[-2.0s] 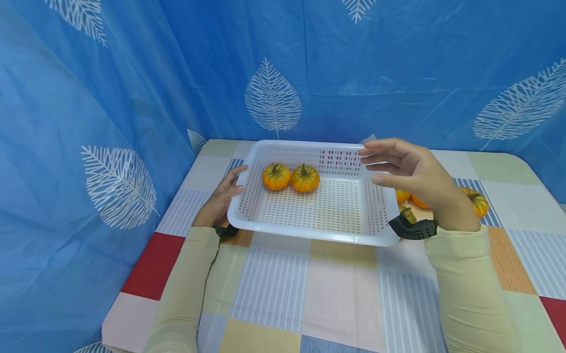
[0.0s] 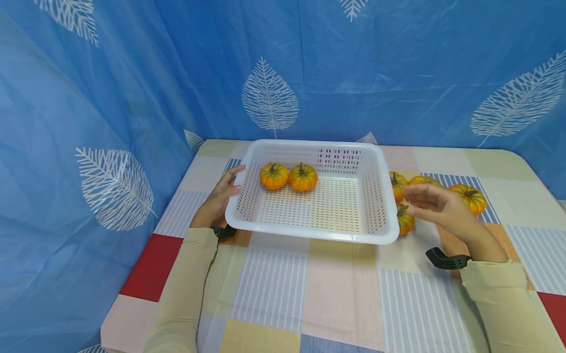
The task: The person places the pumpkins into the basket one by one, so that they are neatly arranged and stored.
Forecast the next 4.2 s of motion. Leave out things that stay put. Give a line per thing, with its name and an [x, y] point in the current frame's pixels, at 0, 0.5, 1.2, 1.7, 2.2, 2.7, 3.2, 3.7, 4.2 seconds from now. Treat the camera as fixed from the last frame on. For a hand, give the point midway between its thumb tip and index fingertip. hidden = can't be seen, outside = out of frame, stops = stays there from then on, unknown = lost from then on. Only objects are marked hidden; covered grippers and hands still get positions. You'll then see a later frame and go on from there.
small orange pumpkin: [401, 219] [401, 219] [401, 219] [402, 219] [403, 218] [407, 214] [414, 207] [421, 197] [419, 192]
right hand: [409, 201] [409, 207] [404, 216] [402, 218] [405, 217] [411, 212] [421, 205] [430, 195] [429, 190]

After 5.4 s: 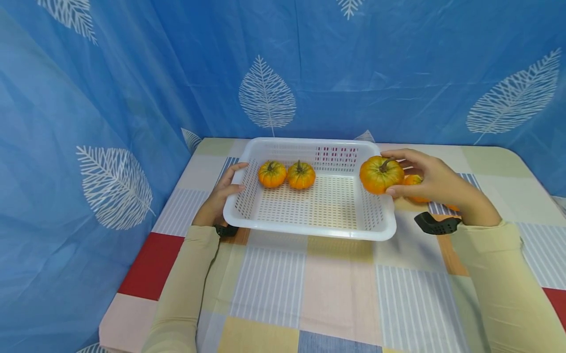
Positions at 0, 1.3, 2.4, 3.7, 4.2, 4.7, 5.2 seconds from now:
small orange pumpkin: [381, 175] [341, 163] [333, 171] [330, 177] stops
right hand: [388, 173] [346, 161] [337, 169] [334, 175] [334, 173] [339, 166] [348, 163]

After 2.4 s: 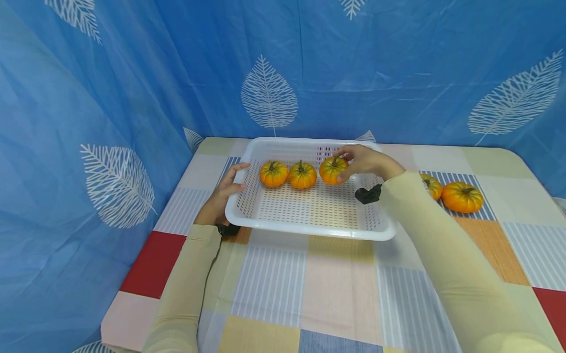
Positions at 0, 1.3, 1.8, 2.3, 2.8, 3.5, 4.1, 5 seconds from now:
right hand: [338, 169] [336, 175] [336, 173] [341, 166] [350, 163] [368, 167] [381, 178] [425, 177]

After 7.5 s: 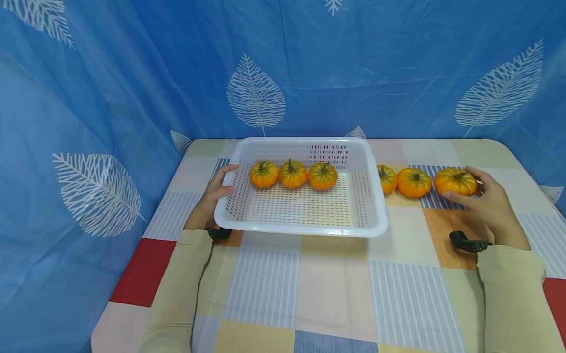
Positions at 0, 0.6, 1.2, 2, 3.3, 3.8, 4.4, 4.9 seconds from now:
small orange pumpkin: [455, 182] [452, 175] [436, 174] [417, 179] [380, 186] [362, 187] [337, 184] [323, 182]
right hand: [463, 177] [457, 169] [440, 169] [422, 175] [385, 186] [367, 188] [339, 182] [326, 180]

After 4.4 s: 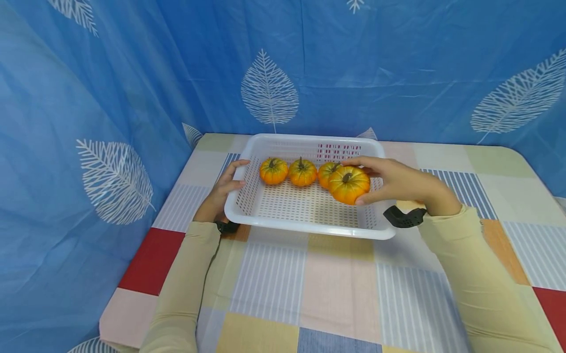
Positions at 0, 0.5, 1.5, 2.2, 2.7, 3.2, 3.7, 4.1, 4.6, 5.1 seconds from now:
small orange pumpkin: [349, 184] [335, 181] [306, 184] [291, 192] [281, 196] [277, 198] [272, 198] stops
right hand: [351, 183] [336, 180] [310, 183] [295, 191] [284, 195] [280, 195] [275, 195] [273, 192] [272, 190] [278, 185]

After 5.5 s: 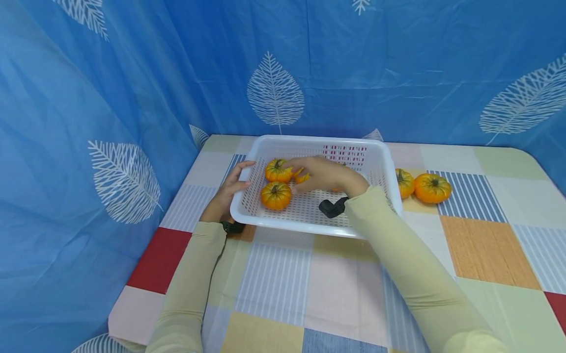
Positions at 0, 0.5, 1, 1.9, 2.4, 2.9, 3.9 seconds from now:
right hand: [289, 180] [298, 176] [310, 174] [344, 172] [371, 171] [388, 173] [408, 177]

